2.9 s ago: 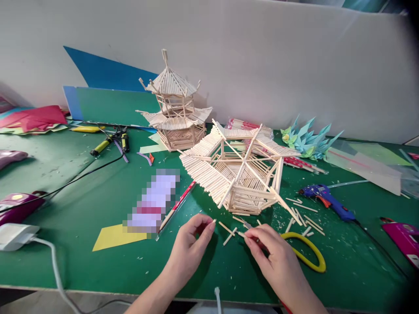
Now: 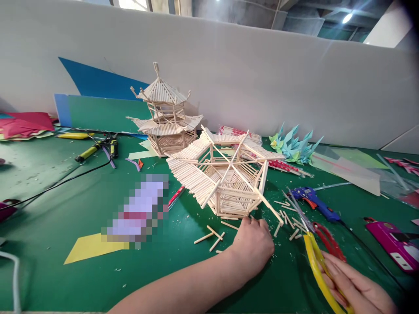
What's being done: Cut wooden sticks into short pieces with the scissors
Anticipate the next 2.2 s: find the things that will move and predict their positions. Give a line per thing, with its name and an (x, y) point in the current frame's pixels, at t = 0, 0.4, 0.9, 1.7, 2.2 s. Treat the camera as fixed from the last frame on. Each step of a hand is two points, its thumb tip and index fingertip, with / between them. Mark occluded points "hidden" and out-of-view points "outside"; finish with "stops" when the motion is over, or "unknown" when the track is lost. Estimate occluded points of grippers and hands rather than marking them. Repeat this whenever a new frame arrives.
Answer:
left hand: (264, 236)/(262, 237) (259, 242)/(256, 245) (215, 225)/(214, 234) (212, 203)/(213, 208) (172, 204)/(169, 212)

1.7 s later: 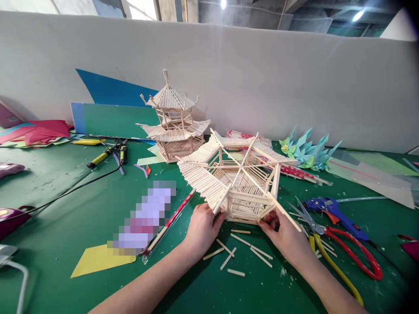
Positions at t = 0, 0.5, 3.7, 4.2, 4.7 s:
long wooden stick: hidden hidden hidden (288, 288) (247, 301)
long wooden stick: hidden hidden hidden (286, 284) (179, 238)
red and clear chopstick wrapper: (171, 222) (177, 214) hidden hidden hidden
left hand: (222, 213)/(224, 219) (181, 214)/(177, 223) unknown
right hand: (261, 221)/(266, 218) (270, 239)/(272, 240) unknown

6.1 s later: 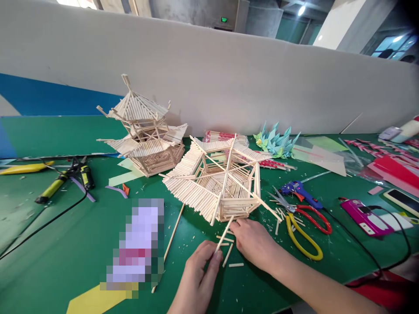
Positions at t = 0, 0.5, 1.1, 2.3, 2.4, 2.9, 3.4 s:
long wooden stick: (221, 241) (235, 254) (232, 267) (236, 251) (237, 252) stops
short wooden stick piece: hidden (245, 243) (236, 254) (239, 241) stops
left hand: (223, 251)/(223, 272) (241, 266)/(243, 263) (235, 266)/(245, 263) (240, 249)/(245, 268) (241, 250)/(246, 268) (242, 253)/(248, 260) (242, 254)/(246, 267)
right hand: (241, 233)/(233, 235) (245, 238)/(241, 244) (235, 250)/(234, 254) (237, 237)/(241, 247) (237, 236)/(244, 247) (240, 230)/(248, 244) (242, 232)/(250, 246)

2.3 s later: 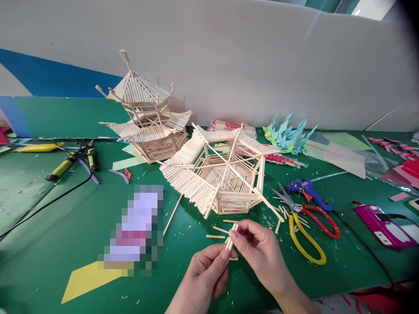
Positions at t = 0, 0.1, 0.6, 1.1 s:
right hand: (231, 233)/(234, 243) (231, 232)/(237, 244) (234, 226)/(243, 241) (236, 228)/(245, 243)

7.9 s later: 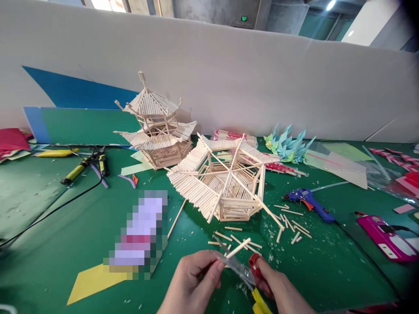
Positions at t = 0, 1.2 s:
scissors with red and yellow handles: (249, 278) (306, 245)
long wooden stick: (228, 256) (223, 265)
right hand: (246, 289)/(244, 277) (308, 267)/(313, 249)

